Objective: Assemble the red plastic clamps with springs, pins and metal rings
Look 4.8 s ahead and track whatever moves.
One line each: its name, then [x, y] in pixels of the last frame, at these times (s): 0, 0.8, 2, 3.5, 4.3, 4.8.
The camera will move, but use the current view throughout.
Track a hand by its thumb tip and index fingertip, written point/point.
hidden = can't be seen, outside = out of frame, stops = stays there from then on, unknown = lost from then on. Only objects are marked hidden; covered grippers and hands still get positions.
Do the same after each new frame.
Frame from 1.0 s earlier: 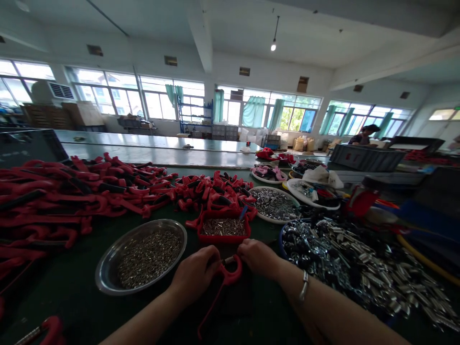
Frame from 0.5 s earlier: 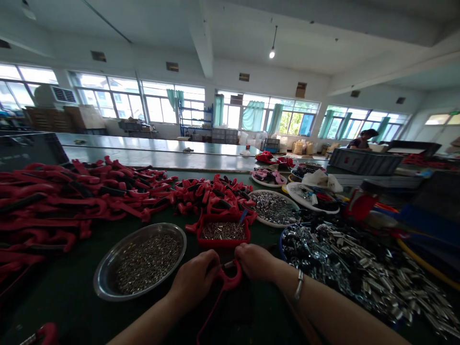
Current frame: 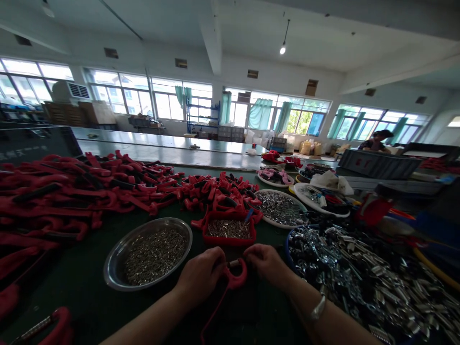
red plastic clamp with spring: [233, 277] [234, 278] [233, 279] [222, 277] [230, 274] [235, 276]
left hand: [223, 264]/[223, 265] [222, 264]/[224, 265] [223, 264]/[225, 266] [213, 258]/[219, 255] [224, 264]/[232, 257] [223, 274]/[237, 256]
right hand: [248, 254]/[244, 254] [242, 253]/[243, 252] [244, 259]/[239, 264] [234, 270]/[228, 274] [243, 296]/[225, 272] [247, 298]/[227, 273]

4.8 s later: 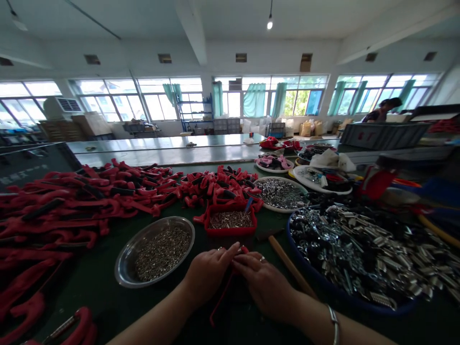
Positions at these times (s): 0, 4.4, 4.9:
right hand: [249, 281]/[229, 261] [356, 300]/[334, 279] [335, 224]/[331, 222]

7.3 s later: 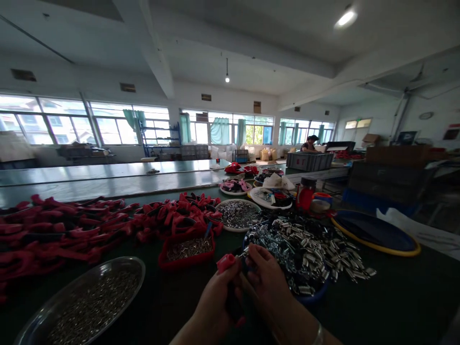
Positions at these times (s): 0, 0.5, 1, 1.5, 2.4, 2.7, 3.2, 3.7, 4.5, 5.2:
red clamp handle with black grip: hidden [224, 289] [218, 301] [202, 292] [210, 291] [210, 289] [208, 285] [199, 286] [196, 294] [172, 305]
metal spring piece: hidden hidden hidden hidden hidden hidden hidden hidden [206, 269] [178, 280]
small metal ring fitting: [246, 252] [236, 248] [219, 267] [223, 263] [228, 259] [209, 266] [205, 264] [205, 265] [199, 267] hidden
right hand: [251, 245]/[251, 251] [236, 248]/[238, 244] [214, 270]/[218, 267] [257, 233]/[259, 233] [233, 252]/[227, 252] [218, 266]/[210, 269] [210, 278]/[209, 269] [235, 257]/[238, 250] [214, 272]/[214, 262] unknown

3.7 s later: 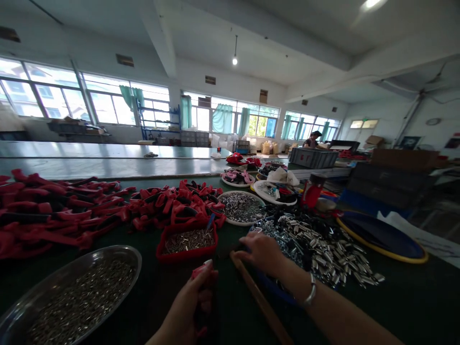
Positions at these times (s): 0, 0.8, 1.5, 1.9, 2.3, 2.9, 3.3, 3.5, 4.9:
red clamp handle with black grip: [201, 286] [199, 296] [173, 314] [189, 293] [187, 293] [185, 295] [183, 296] [183, 302] [177, 324]
metal spring piece: hidden [212, 271] [179, 283] [193, 269] [195, 277] [201, 277] [206, 274] [208, 275] [196, 306]
left hand: [213, 261]/[216, 273] [202, 264]/[209, 281] [172, 334]/[183, 322] [205, 277]/[201, 285] [200, 276]/[198, 288] [198, 279]/[196, 293] [196, 281]/[196, 297] [206, 307]/[192, 303] [167, 323]/[192, 317]
right hand: [241, 255]/[243, 247] [222, 275]/[221, 263] unknown

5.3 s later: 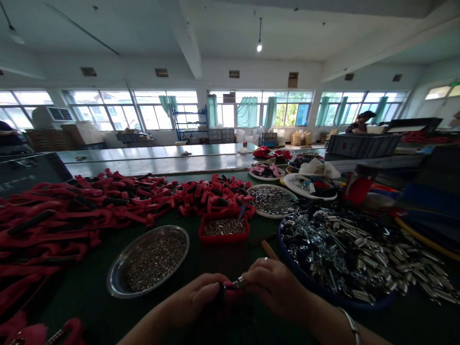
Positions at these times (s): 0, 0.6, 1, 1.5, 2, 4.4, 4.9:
red clamp handle with black grip: [221, 290] [226, 269] [221, 266] [221, 266] [224, 264] hidden hidden
metal spring piece: [239, 283] [241, 265] [241, 266] [241, 266] [241, 265] hidden hidden
wooden-handled hammer: [270, 251] [270, 251] [271, 249] [279, 255] [281, 255] hidden [283, 275]
left hand: [222, 281]/[232, 297] [232, 294]/[229, 264] [224, 241]/[219, 233] [221, 221]/[218, 220] [230, 245]/[224, 248] [196, 277]/[200, 264] [5, 333]/[40, 303]
right hand: [248, 285]/[242, 284] [250, 273]/[239, 269] [277, 271]/[270, 269] [289, 291]/[282, 293] [287, 288]/[281, 291] unknown

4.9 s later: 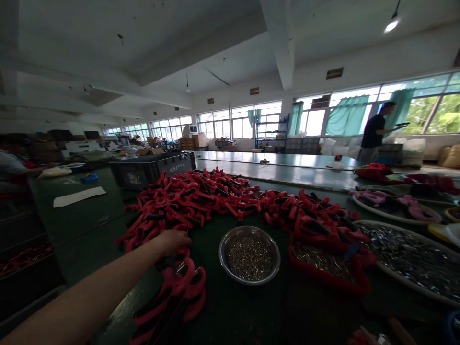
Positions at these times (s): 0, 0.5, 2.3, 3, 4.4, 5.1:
red clamp handle with black grip: hidden outside outside outside outside [342, 339]
red hooked clamp arm: hidden [262, 237] [341, 317] [353, 336] [346, 320] [355, 318]
metal spring piece: hidden [394, 328] outside outside hidden [361, 334]
left hand: [177, 255]/[189, 246] [285, 252]/[283, 254] [364, 328]/[361, 330] outside/[368, 331] [371, 337]/[345, 304] outside/[348, 301]

